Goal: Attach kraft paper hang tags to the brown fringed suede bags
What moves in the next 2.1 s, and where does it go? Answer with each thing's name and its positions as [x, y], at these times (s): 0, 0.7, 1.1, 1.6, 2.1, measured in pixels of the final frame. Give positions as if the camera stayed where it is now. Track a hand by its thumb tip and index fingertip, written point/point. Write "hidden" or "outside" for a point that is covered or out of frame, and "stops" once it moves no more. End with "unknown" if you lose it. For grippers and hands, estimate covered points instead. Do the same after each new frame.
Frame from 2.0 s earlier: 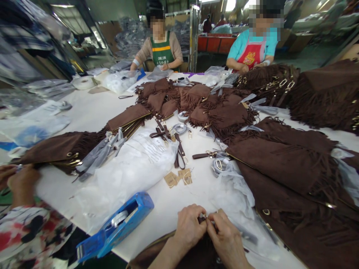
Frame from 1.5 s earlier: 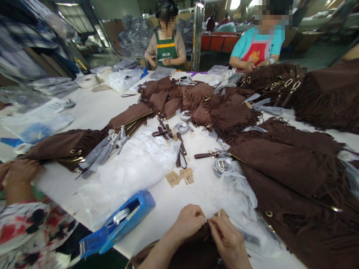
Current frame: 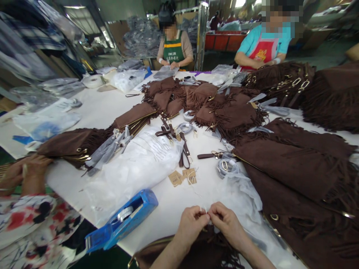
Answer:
kraft paper hang tag: hidden [220, 216] [218, 219] [214, 221] [223, 246]
right hand: [210, 212]/[214, 222] [225, 228]/[224, 226] [228, 235]/[213, 213] [219, 226]/[210, 225] [223, 233]/[226, 245]

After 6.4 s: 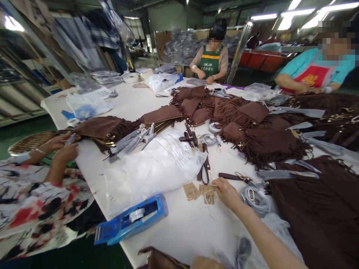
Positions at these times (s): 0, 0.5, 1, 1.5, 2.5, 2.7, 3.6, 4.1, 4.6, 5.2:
brown fringed suede bag: hidden [174, 257] outside outside outside outside outside outside outside outside
kraft paper hang tag: [209, 194] [209, 194] [240, 217] [221, 250] [247, 266] [244, 268] [241, 267] outside [241, 268] [238, 266]
right hand: [218, 189]/[213, 188] [224, 193]/[227, 199] [248, 214]/[250, 222] [246, 230]/[238, 225] outside outside outside outside outside outside

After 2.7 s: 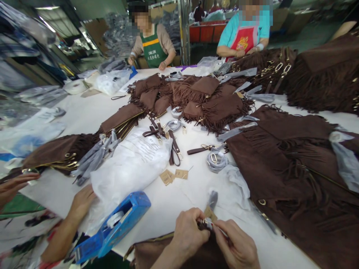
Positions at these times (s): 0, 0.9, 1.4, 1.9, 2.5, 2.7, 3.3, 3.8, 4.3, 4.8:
kraft paper hang tag: [210, 214] [209, 214] [209, 216] [210, 216] [206, 215] [207, 216] [209, 217] [206, 214] [200, 216] [208, 217]
left hand: [205, 233]/[206, 227] [207, 234]/[206, 228] [207, 235]/[206, 228] [207, 234]/[206, 227] [202, 229]/[206, 232] [201, 228]/[205, 233] [204, 230]/[208, 227] [200, 222]/[202, 215] [194, 210]/[195, 206] [201, 219]/[202, 222]
right hand: [217, 230]/[212, 228] [213, 229]/[208, 229] [213, 227]/[210, 230] [214, 229]/[211, 231] [211, 232]/[204, 227] [211, 234]/[204, 228] [213, 236]/[205, 226] [214, 232]/[207, 222] [199, 210]/[203, 220] [200, 202]/[205, 210]

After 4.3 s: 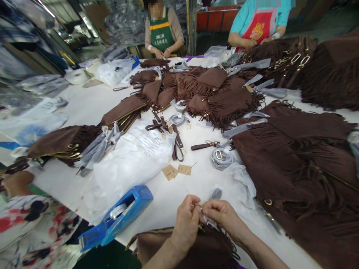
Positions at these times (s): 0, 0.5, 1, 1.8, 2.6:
kraft paper hang tag: [203, 212] [211, 214] [209, 214] [221, 217] [203, 243]
left hand: [197, 207]/[199, 203] [204, 216]/[206, 219] [205, 215]/[204, 214] [195, 206]/[191, 205] [187, 239]/[192, 246]
right hand: [204, 208]/[207, 217] [205, 199]/[209, 208] [203, 201]/[205, 209] [217, 213]/[214, 218] [204, 242]/[208, 243]

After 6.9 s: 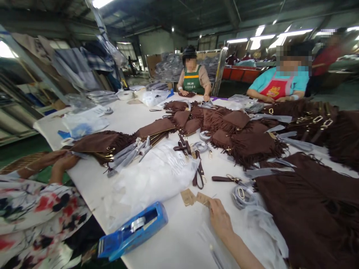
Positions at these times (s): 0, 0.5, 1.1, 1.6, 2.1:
kraft paper hang tag: [204, 199] [202, 197] [240, 200] [283, 239] [264, 266]
brown fringed suede bag: hidden hidden [232, 243] outside outside
right hand: [212, 209]/[205, 203] [206, 200]/[205, 195] [243, 203]/[249, 212] [284, 245]/[287, 255] outside/[229, 268]

